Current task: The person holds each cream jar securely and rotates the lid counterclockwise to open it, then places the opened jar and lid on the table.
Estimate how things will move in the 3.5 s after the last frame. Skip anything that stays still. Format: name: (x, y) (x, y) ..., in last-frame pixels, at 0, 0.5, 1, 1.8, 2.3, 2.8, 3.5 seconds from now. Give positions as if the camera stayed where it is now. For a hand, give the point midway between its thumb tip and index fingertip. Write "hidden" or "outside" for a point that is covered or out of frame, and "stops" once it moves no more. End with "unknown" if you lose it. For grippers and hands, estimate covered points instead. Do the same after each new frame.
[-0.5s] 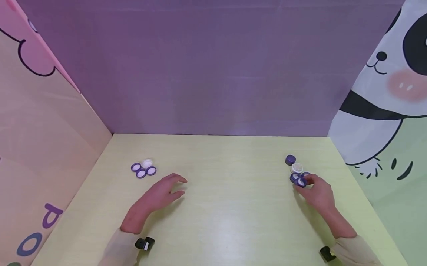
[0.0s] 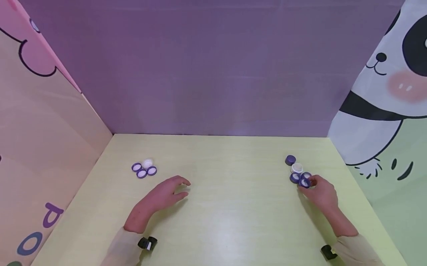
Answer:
right hand: (296, 183) (297, 184) (297, 183) (299, 177) (292, 163) (286, 156) (284, 161)

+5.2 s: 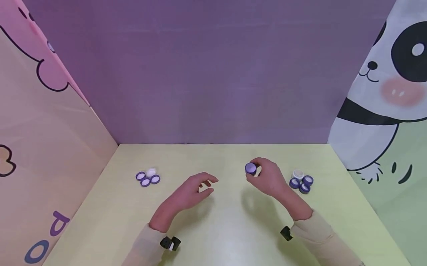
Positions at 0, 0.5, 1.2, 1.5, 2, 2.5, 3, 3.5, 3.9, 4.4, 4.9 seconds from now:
small purple cream jar: (251, 171) (244, 181) (239, 189) (234, 187) (229, 191) stops
purple jar lid with white liner: (250, 168) (241, 178) (235, 187) (229, 187) (223, 192) stops
left hand: (209, 185) (219, 188) (223, 189) (222, 187) (220, 191) (217, 191) (217, 192) (218, 190) (217, 191) (217, 191) (217, 187)
right hand: (242, 169) (234, 181) (229, 189) (225, 189) (220, 192) stops

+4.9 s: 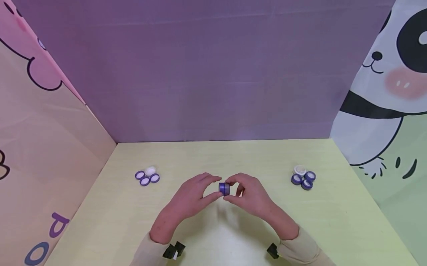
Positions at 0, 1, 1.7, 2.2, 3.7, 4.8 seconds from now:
purple jar lid with white liner: (222, 188) (221, 189) (220, 189) (221, 190) (222, 190) (212, 191)
left hand: (216, 186) (216, 190) (217, 189) (216, 190) (217, 189) (207, 191)

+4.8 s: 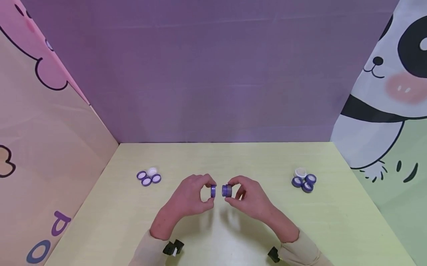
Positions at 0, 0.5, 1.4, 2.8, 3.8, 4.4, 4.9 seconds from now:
purple jar lid with white liner: (213, 191) (209, 189) (194, 185) (166, 170) (164, 167) stops
left hand: (208, 192) (206, 189) (190, 186) (163, 171) (161, 167) stops

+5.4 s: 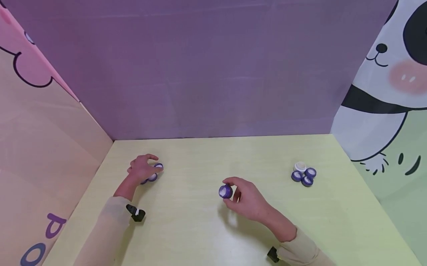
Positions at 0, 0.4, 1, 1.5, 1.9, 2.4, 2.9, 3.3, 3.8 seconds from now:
small purple cream jar: (225, 191) (231, 189) (258, 185) (275, 176) (285, 170) (287, 166) stops
left hand: (155, 163) (163, 166) (179, 177) (189, 186) (193, 190) (201, 201) (203, 205) (202, 208) (200, 212)
right hand: (218, 191) (224, 190) (249, 185) (268, 177) (276, 170) (279, 167) stops

